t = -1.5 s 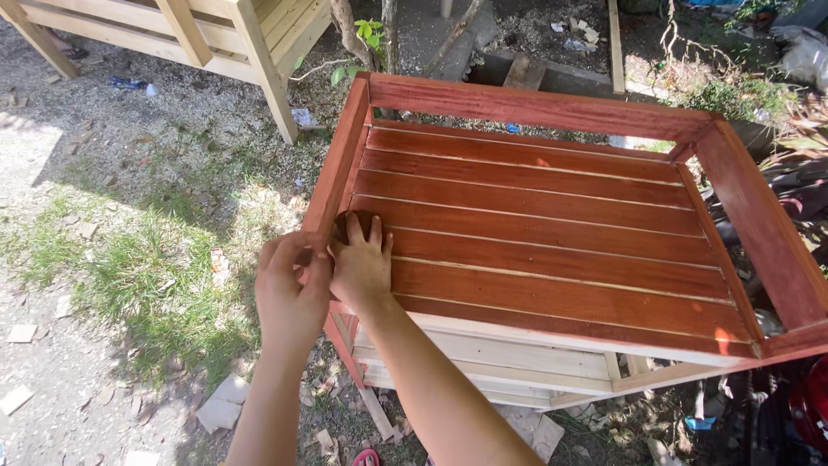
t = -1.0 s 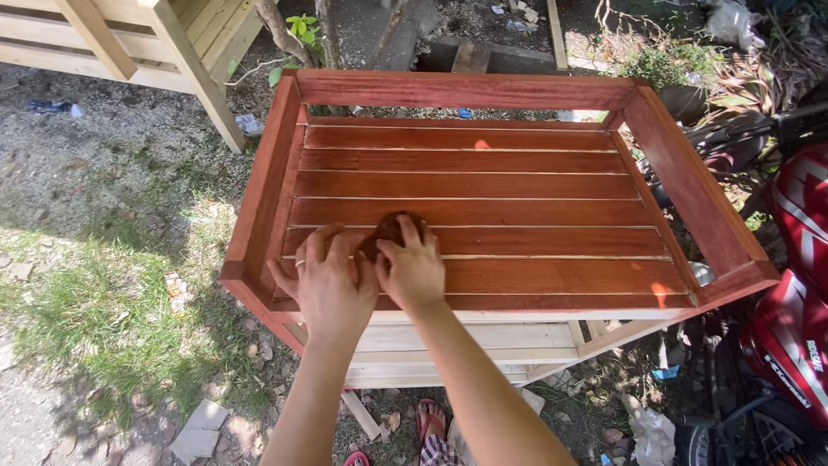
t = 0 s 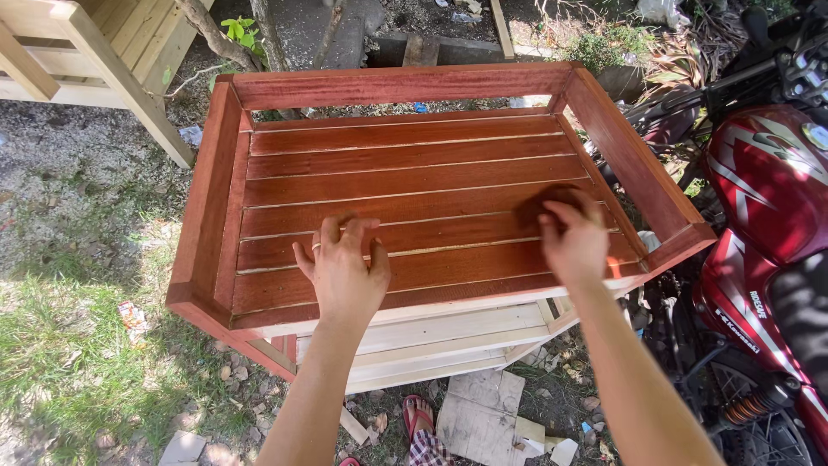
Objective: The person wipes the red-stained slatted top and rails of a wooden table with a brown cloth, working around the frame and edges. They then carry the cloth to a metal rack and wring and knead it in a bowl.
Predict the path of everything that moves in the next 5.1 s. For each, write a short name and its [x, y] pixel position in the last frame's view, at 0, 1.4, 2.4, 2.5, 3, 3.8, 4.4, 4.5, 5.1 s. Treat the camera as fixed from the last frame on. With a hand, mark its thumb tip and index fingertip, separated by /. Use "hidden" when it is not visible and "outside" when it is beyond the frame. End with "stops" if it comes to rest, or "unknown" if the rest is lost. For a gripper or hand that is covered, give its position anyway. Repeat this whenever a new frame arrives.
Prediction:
brown cloth: [549, 208] [506, 240] [498, 230] [473, 256] [457, 237] [417, 311] [430, 295] [431, 286] [446, 289]
left hand: [374, 248]/[374, 226] [386, 249]/[385, 226] [459, 274]/[454, 250] [433, 283]/[427, 263] [380, 306]/[364, 299] [351, 296]/[348, 297] [372, 269]/[358, 290] [371, 267]/[365, 284] [330, 271]/[332, 291]
right hand: [545, 216]/[549, 203] [498, 257]/[496, 236] [494, 246]/[495, 224] [480, 252]/[481, 231] [470, 221]/[477, 206] [441, 303]/[431, 282] [445, 278]/[450, 271] [442, 266]/[445, 263] [468, 283]/[468, 270]

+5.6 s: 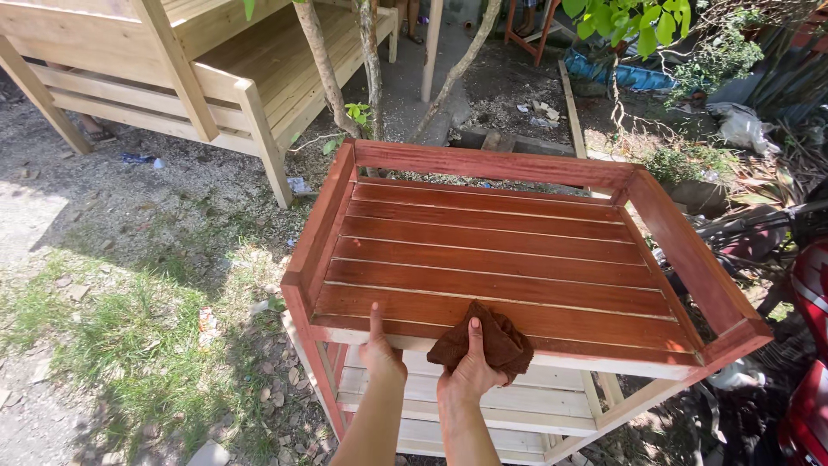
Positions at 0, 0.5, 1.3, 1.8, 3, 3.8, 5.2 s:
brown cloth: [483, 343] [524, 407] [631, 397] [658, 390] outside hidden hidden
left hand: [372, 302]/[372, 309] [398, 360]/[398, 374] [589, 367]/[569, 352] [637, 364]/[637, 357] outside outside/[811, 380] [574, 222]/[600, 243]
right hand: [474, 322]/[508, 344] [512, 383]/[548, 423] [607, 392]/[650, 376] [653, 400]/[667, 373] outside outside [653, 229]/[603, 241]

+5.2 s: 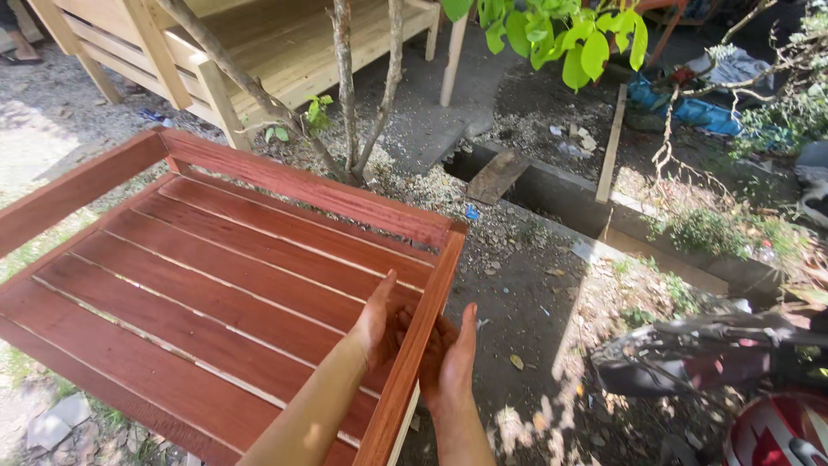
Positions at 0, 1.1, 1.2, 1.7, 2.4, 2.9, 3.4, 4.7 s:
brown cloth: hidden hidden hidden hidden hidden outside outside [389, 370]
left hand: [390, 270]/[420, 307] [358, 159]/[382, 175] [352, 149]/[379, 162] [350, 142]/[355, 156] [496, 398]/[472, 325] outside outside [386, 336]/[412, 324]
right hand: [477, 307]/[418, 305] [429, 147]/[389, 187] [419, 145]/[400, 189] [436, 146]/[429, 147] [486, 407]/[530, 365] outside outside [417, 352]/[436, 325]

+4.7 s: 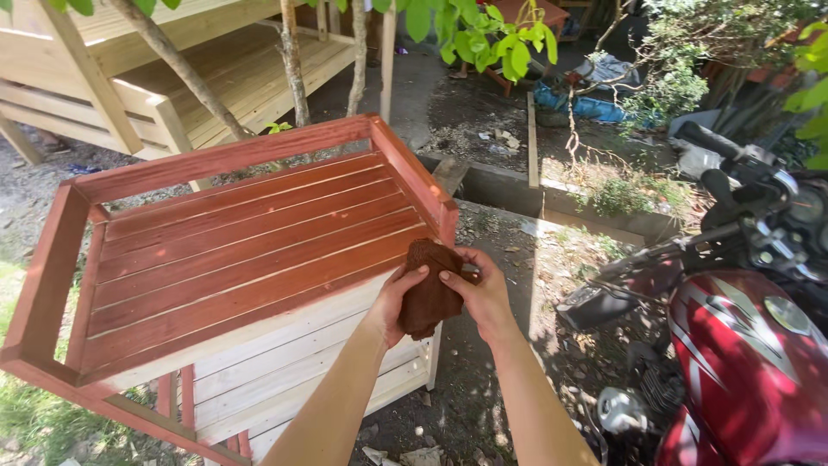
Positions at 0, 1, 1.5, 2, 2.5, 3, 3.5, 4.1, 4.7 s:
brown cloth: [428, 286] [417, 217] [387, 172] [365, 145] [382, 170] [369, 154] [396, 197] [405, 213] [382, 174]
left hand: [418, 265]/[430, 262] [419, 224]/[402, 208] [391, 178]/[376, 164] [369, 147]/[352, 136] [388, 171]/[376, 166] [373, 147]/[358, 146] [395, 185]/[384, 187] [408, 195]/[406, 204] [381, 159]/[375, 169]
right hand: [443, 276]/[451, 255] [462, 201]/[460, 198] [438, 182]/[437, 179] [410, 153]/[405, 146] [404, 139]/[400, 135] [413, 154]/[410, 149] [413, 151]/[409, 146] [420, 153]/[417, 149] [424, 161]/[421, 155]

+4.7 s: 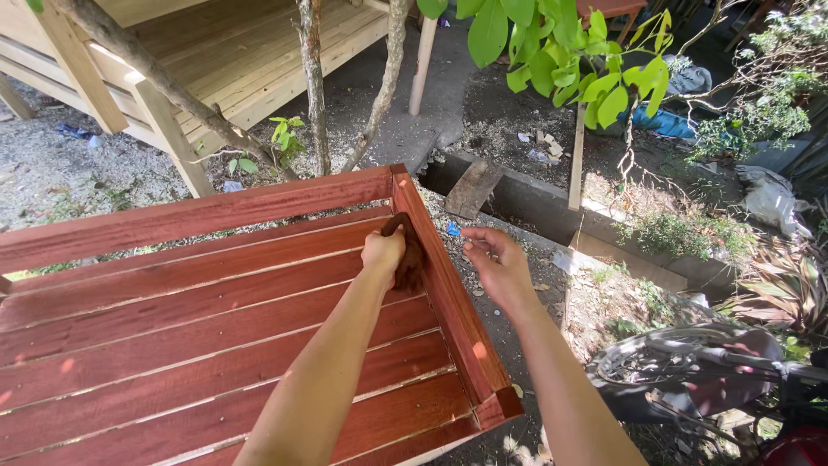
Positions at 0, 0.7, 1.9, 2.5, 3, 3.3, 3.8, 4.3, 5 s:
brown cloth: [404, 251] [481, 379] [472, 398] [464, 392] [441, 331] [458, 396] [459, 376] [425, 309] [412, 256]
left hand: [404, 223]/[396, 229] [492, 351]/[471, 354] [481, 376]/[461, 366] [473, 367]/[454, 356] [444, 314]/[428, 305] [465, 369]/[452, 349] [461, 344]/[449, 338] [429, 282]/[417, 283] [413, 232]/[398, 233]
right hand: [467, 248]/[463, 235] [495, 274]/[492, 257] [548, 424]/[556, 418] [508, 407]/[519, 398] [543, 374]/[524, 381] [527, 351]/[513, 334] [521, 360]/[503, 340] [488, 283]/[475, 271] [506, 281]/[501, 271]

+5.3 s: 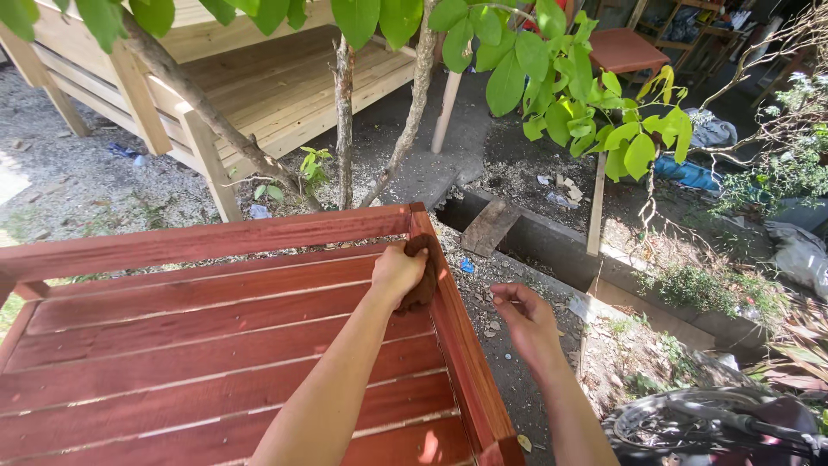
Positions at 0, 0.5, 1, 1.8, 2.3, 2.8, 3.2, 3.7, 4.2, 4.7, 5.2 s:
brown cloth: [419, 271] [423, 368] [331, 382] [424, 298] [374, 274] [319, 295] [383, 238] [401, 251] [401, 244] [240, 249] [58, 269]
left hand: [425, 251]/[413, 249] [408, 318]/[403, 317] [276, 368]/[320, 359] [324, 352]/[334, 353] [283, 294]/[289, 288] [248, 303]/[255, 298] [204, 315]/[212, 308] [221, 309]/[228, 302] [251, 306]/[258, 302] [129, 327]/[139, 319] [39, 356]/[47, 349]
right hand: [497, 300]/[491, 291] [428, 416]/[436, 320] [354, 364]/[331, 339] [401, 320]/[420, 278] [357, 294]/[373, 261] [328, 290]/[325, 266] [361, 239]/[397, 225] [398, 243]/[417, 235] [401, 237]/[428, 223] [221, 254]/[246, 234] [64, 299]/[47, 285]

